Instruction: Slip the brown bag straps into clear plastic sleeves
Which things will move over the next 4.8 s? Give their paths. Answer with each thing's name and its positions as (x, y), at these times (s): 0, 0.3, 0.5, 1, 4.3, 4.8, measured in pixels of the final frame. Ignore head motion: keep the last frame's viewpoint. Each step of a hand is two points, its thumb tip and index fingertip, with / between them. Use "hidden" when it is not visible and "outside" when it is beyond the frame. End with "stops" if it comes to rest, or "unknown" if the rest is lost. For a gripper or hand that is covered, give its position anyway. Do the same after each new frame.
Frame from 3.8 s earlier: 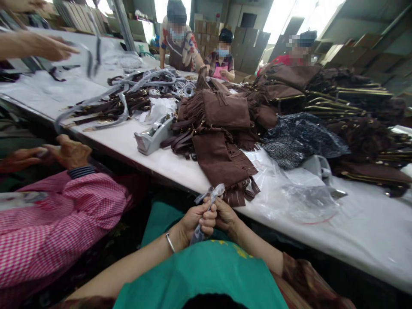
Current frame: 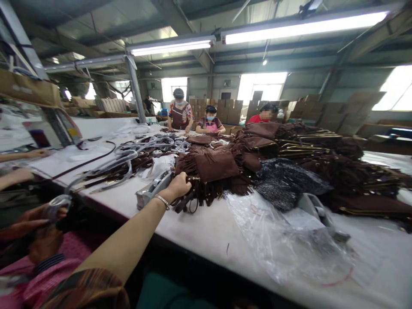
brown fringed bag with strap: (209, 165) (212, 168) (216, 183) (217, 192) hidden hidden
left hand: (190, 186)/(189, 181) (198, 201)/(195, 198) (207, 222)/(209, 229) (226, 247)/(228, 254) unknown

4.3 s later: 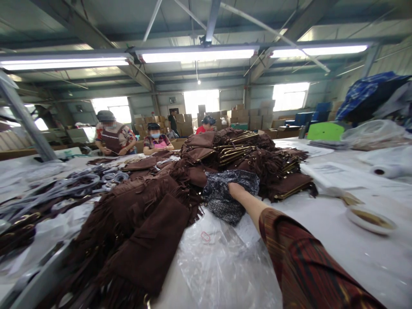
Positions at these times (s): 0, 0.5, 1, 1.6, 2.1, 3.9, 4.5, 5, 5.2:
brown fringed bag with strap: hidden hidden hidden (139, 262) (142, 261) (146, 256) (147, 256) (138, 266) (140, 261)
clear plastic sleeve: hidden hidden (213, 223) outside outside outside outside outside outside
right hand: (226, 191)/(228, 191) (230, 185)/(230, 187) (213, 216)/(214, 221) outside outside (298, 233)/(295, 229) outside outside outside

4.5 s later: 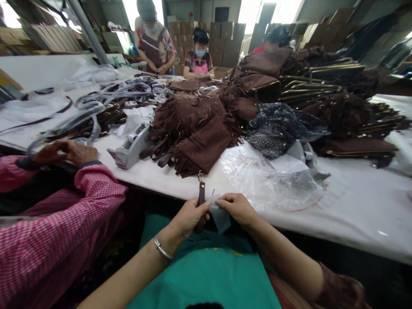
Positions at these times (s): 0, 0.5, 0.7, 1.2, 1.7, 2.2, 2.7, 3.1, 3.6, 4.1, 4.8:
clear plastic sleeve: (220, 216) (220, 227) (218, 225) (213, 221) (211, 219) (215, 216) (223, 213) (228, 217) (225, 217) (217, 214) (212, 214)
left hand: (213, 204)/(211, 209) (208, 192)/(207, 197) (209, 195)/(207, 201) (205, 190)/(202, 197) (209, 197)/(207, 203) (202, 169)/(196, 178) unknown
right hand: (217, 201)/(219, 208) (218, 215)/(220, 221) (217, 214)/(216, 219) (212, 214)/(211, 218) (210, 210)/(207, 213) (211, 200)/(212, 207) (206, 182)/(209, 187) (208, 184)/(213, 190) (210, 183)/(213, 191) (206, 176)/(208, 183) (207, 175)/(209, 181)

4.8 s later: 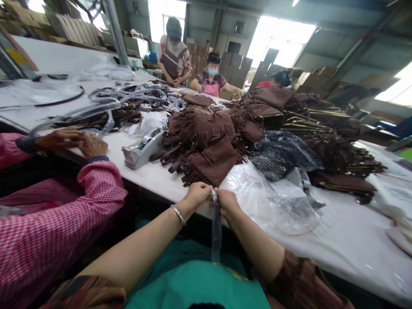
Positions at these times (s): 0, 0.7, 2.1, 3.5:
clear plastic sleeve: (216, 227) (217, 227) (193, 230) (189, 227)
left hand: (211, 188)/(211, 191) (210, 188)/(212, 189) (206, 201)/(205, 204) (203, 209)/(200, 212)

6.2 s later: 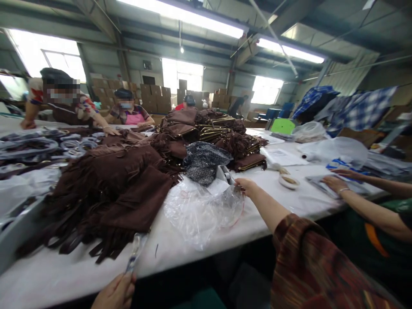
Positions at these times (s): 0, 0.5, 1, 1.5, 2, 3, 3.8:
clear plastic sleeve: (133, 259) (135, 259) (133, 268) (136, 262) (136, 265) (132, 274) outside
left hand: (136, 267)/(136, 279) (139, 264)/(137, 277) (141, 266)/(139, 279) (134, 275)/(139, 286) (130, 277)/(133, 284) (130, 274)/(136, 284) (128, 269)/(129, 275)
right hand: (235, 179)/(235, 183) (240, 186)/(241, 187) unknown

